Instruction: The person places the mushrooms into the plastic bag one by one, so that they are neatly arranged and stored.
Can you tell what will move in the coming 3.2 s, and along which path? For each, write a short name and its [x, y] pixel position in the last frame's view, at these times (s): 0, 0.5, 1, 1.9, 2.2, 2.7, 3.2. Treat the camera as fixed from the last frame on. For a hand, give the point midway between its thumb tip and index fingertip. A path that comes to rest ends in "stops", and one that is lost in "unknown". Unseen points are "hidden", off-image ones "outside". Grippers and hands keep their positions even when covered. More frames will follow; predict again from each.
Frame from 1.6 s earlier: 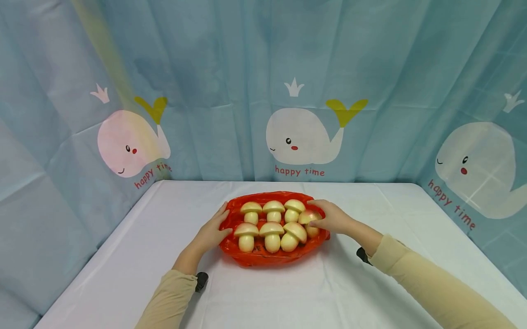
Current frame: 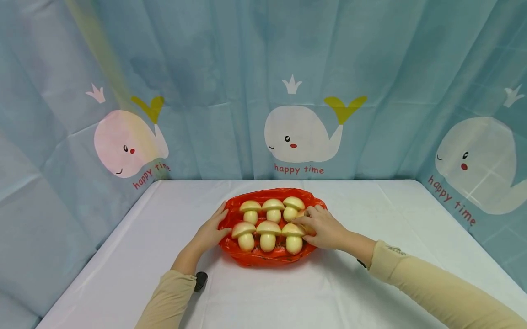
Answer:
right hand: [294, 232] [300, 225] [297, 213] [286, 205] stops

